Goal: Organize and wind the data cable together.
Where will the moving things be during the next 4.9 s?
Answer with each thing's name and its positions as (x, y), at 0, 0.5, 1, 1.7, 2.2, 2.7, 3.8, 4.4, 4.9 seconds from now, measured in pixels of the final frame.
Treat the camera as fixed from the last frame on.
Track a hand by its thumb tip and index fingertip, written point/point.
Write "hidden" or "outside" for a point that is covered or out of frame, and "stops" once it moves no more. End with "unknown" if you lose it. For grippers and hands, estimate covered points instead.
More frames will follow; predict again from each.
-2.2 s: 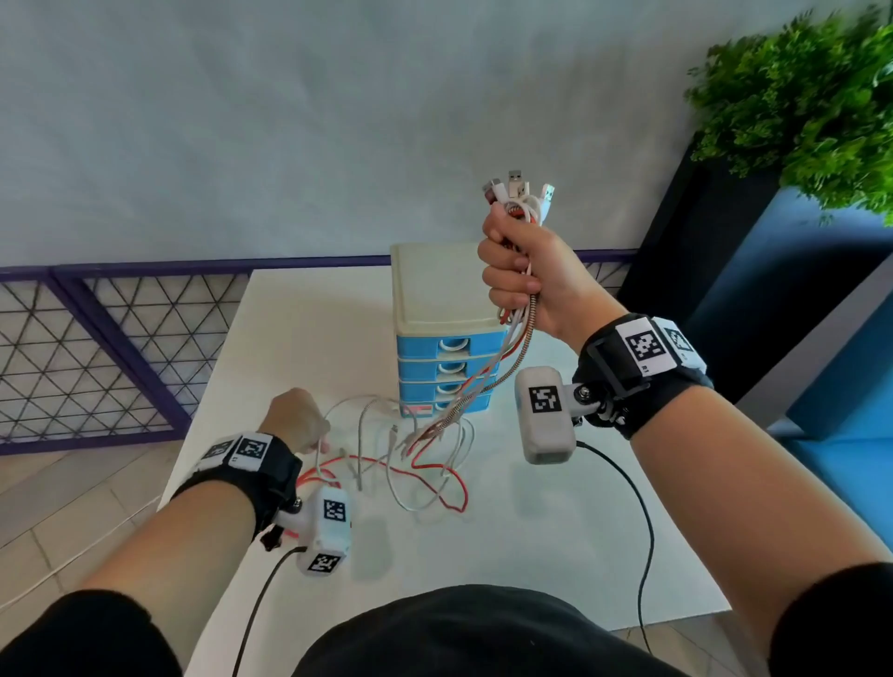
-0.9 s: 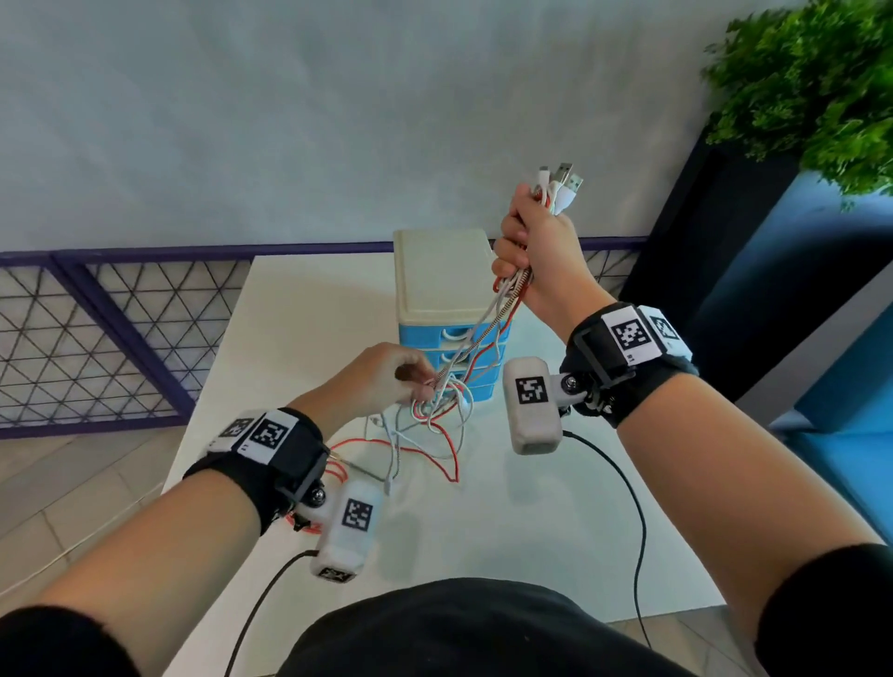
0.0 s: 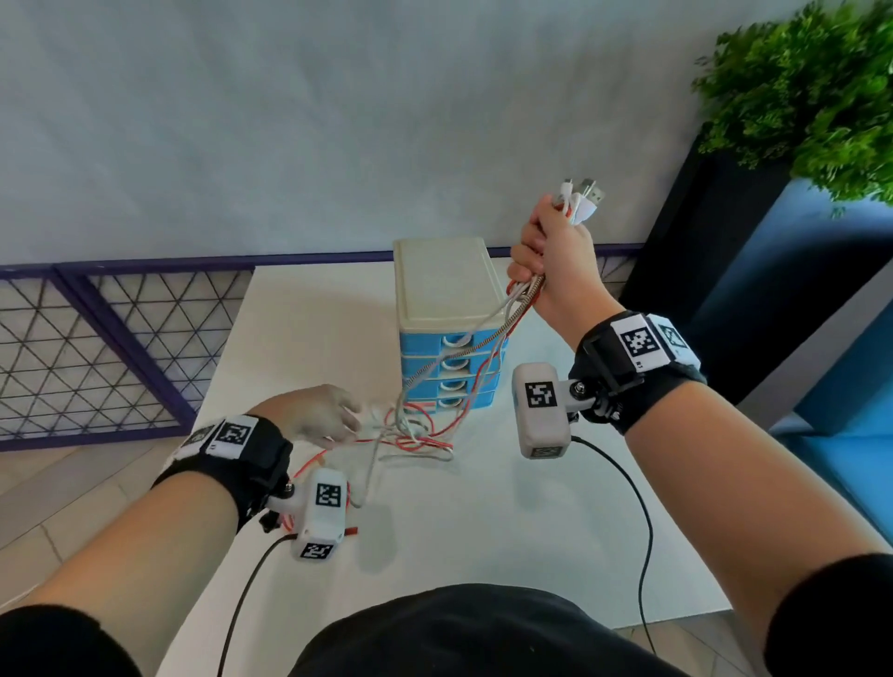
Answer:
bundle of red and white data cables: (508, 315) (477, 324) (498, 319) (502, 331) (522, 323) (496, 363) (458, 302) (422, 308) (423, 317)
left hand: (352, 436)/(360, 420) (457, 279)/(504, 351) (509, 335)/(500, 362) (466, 340)/(476, 378) (459, 325)/(461, 335) (457, 344)/(437, 302) (416, 377)/(421, 396) (428, 392)/(428, 411) (432, 438)/(419, 382)
right hand: (538, 203)/(545, 228) (482, 213)/(478, 240) (517, 222)/(509, 249) (544, 216)/(543, 233) (480, 249)/(476, 275) (441, 339)/(458, 363) (488, 267)/(497, 292) (450, 262)/(456, 290) (454, 274)/(458, 299)

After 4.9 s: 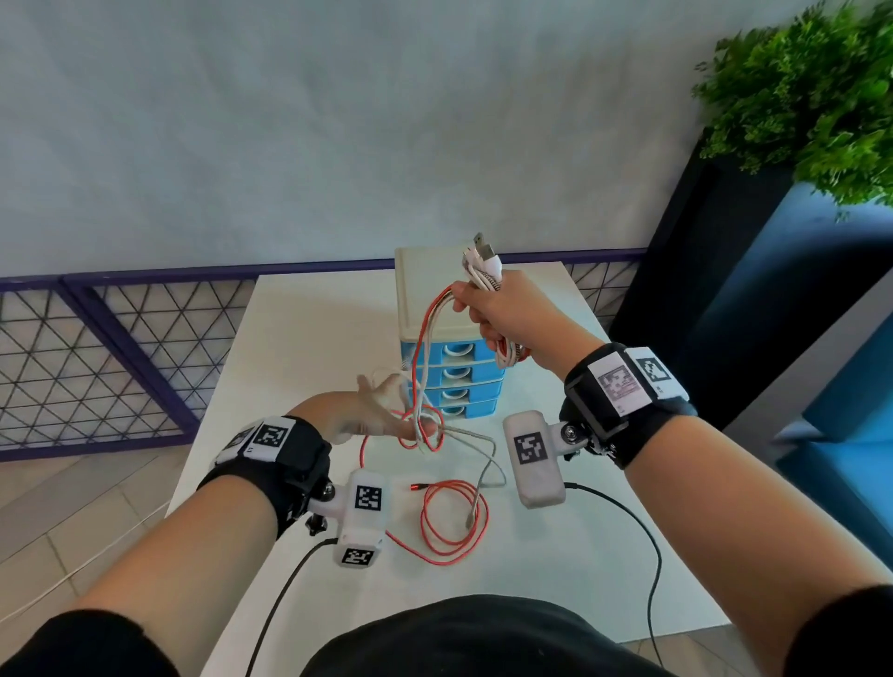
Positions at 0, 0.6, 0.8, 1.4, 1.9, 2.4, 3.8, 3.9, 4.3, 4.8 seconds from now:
bundle of red and white data cables: (424, 327) (434, 315) (431, 307) (449, 286) (466, 277) (419, 314) (475, 310) (477, 318) (476, 320) (504, 321)
left hand: (433, 449)/(421, 391) (407, 421)/(412, 434) (395, 397)/(379, 426) (350, 439)/(378, 430) (356, 463)/(358, 443) (363, 309)/(379, 311) (461, 339)/(456, 328) (467, 329)/(455, 318) (492, 364)/(481, 414) (454, 418)/(441, 426)
right hand: (454, 284)/(459, 310) (475, 273)/(476, 299) (469, 269)/(472, 296) (493, 242)/(493, 273) (519, 233)/(516, 258) (448, 293)/(460, 316) (431, 286)/(444, 306) (444, 278)/(450, 301) (474, 254)/(472, 282) (506, 221)/(510, 250)

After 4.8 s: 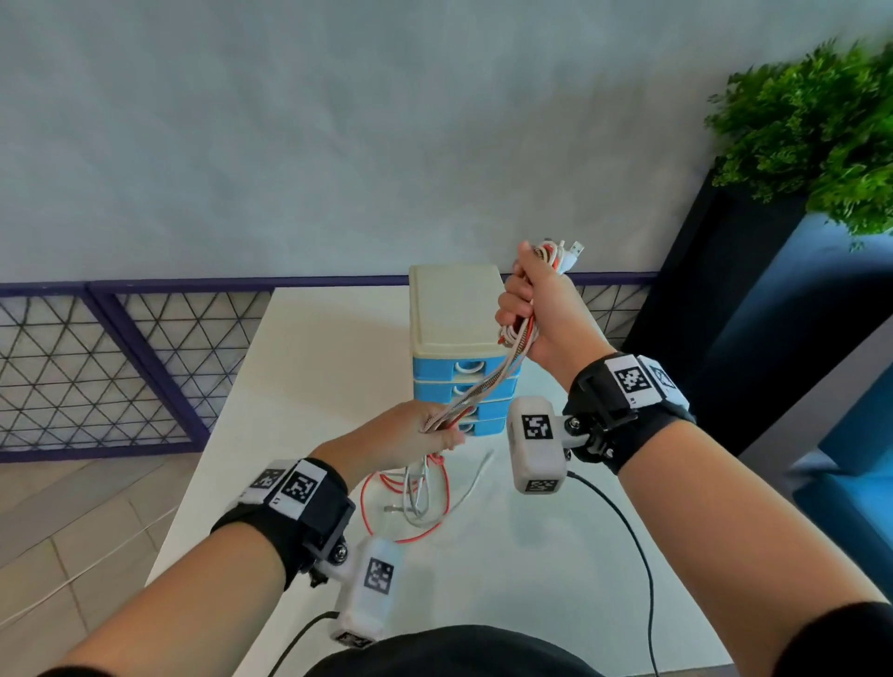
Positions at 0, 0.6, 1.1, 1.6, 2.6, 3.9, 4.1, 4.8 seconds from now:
bundle of red and white data cables: (516, 339) (516, 330) (509, 339) (532, 348) (497, 360) (488, 357) stops
left hand: (464, 434)/(451, 442) (450, 447)/(435, 383) (479, 335)/(488, 412) (443, 359)/(444, 410) (454, 320)/(452, 339) (467, 351)/(467, 374) (481, 340)/(490, 351) (494, 368)/(483, 405)
right hand: (521, 242)/(525, 270) (513, 230)/(524, 262) (510, 243)/(513, 274) (529, 246)/(533, 275) (468, 310)/(455, 343) (470, 316)/(471, 331) (479, 291)/(463, 323) (471, 313)/(467, 320)

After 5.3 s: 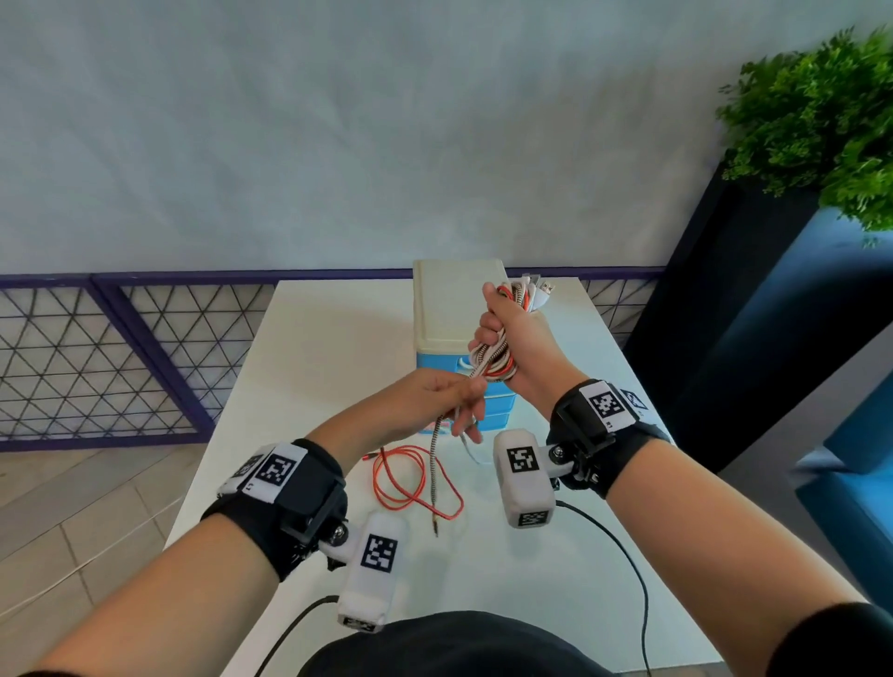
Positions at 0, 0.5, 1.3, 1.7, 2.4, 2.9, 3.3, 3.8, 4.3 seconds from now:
bundle of red and white data cables: (497, 352) (521, 346) (489, 383) (493, 392) (496, 369) (486, 369) (501, 356) (503, 362) (497, 392)
left hand: (484, 376)/(482, 417) (442, 377)/(469, 429) (457, 372)/(454, 336) (463, 401)/(468, 343) (428, 340)/(449, 357) (493, 357)/(489, 369) (472, 368)/(461, 398) (458, 381)/(453, 372) (467, 383)/(439, 367)
right hand: (485, 286)/(499, 313) (519, 276)/(534, 299) (440, 364)/(448, 376) (452, 384)/(447, 385) (473, 334)/(477, 337) (470, 309)/(454, 355) (487, 320)/(491, 326) (465, 340)/(463, 349) (457, 384)/(460, 397)

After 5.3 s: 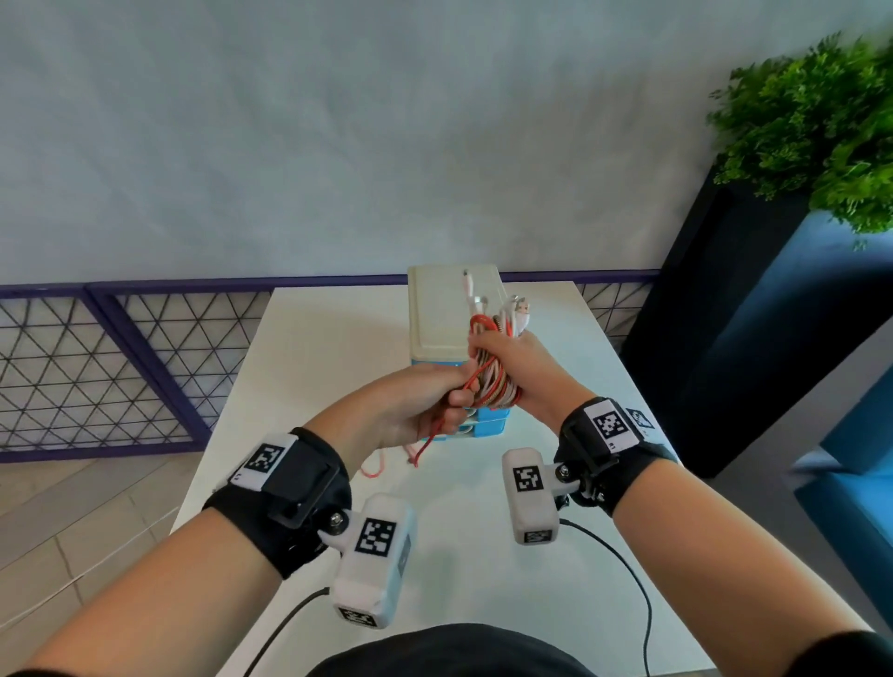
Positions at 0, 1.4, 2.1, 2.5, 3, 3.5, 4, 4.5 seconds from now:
bundle of red and white data cables: (490, 368) (514, 373) (520, 344) (516, 354) (484, 394) (507, 370) (477, 370) (514, 342)
left hand: (482, 364)/(477, 383) (437, 350)/(452, 361) (470, 388)/(467, 419) (444, 402)/(444, 398) (454, 373)/(453, 369) (442, 370)/(451, 380) (470, 357)/(468, 361) (453, 430)/(464, 457)
right hand: (471, 342)/(476, 347) (485, 325)/(489, 353) (508, 313)/(512, 313) (486, 327)/(485, 329) (449, 386)/(452, 381) (489, 352)/(496, 354) (440, 332)/(443, 344) (498, 316)/(499, 320)

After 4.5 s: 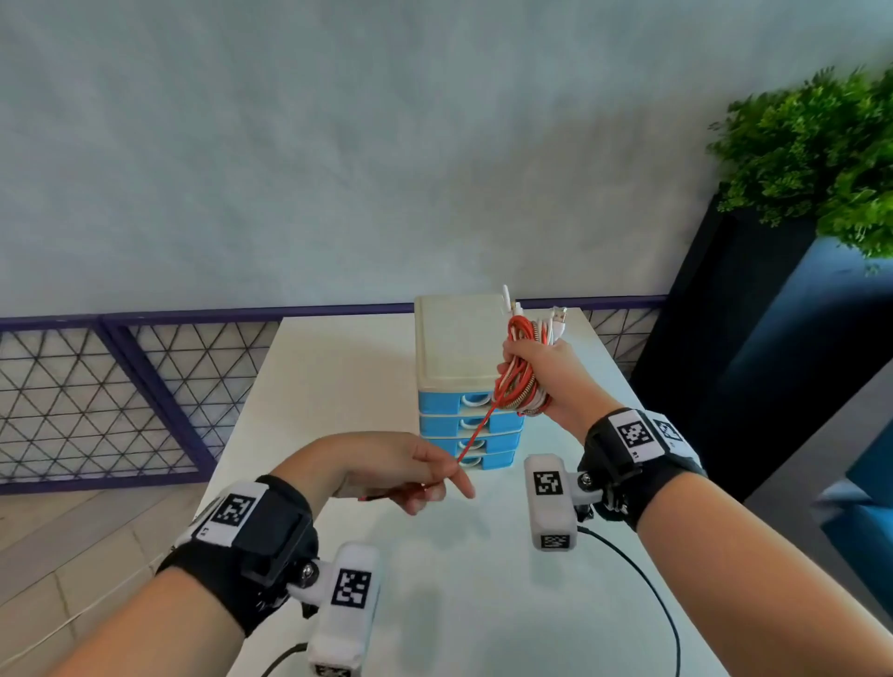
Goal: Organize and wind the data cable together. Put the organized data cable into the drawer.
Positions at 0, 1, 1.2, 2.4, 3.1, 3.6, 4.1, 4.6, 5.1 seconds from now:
bundle of red and white data cables: (522, 374) (495, 421) (484, 414) (460, 432) (468, 450) (464, 419) (513, 377) (490, 415) (466, 416)
blue plastic drawer: (467, 402) (467, 402) (467, 402) (467, 402) (467, 402) (463, 424) (476, 447) stops
left hand: (460, 466)/(472, 495) (439, 384)/(444, 386) (457, 385)/(456, 377) (448, 429)/(449, 404) (484, 418)/(471, 378) (427, 393)/(451, 388) (451, 445)/(450, 384) (450, 434)/(456, 380) (451, 414)/(466, 395)
right hand: (505, 347)/(506, 351) (460, 382)/(467, 393) (448, 365)/(449, 389) (438, 466)/(468, 378) (491, 445)/(480, 419) (486, 432)/(483, 417) (541, 412)/(535, 401) (527, 421)/(536, 425) (489, 426)/(501, 425)

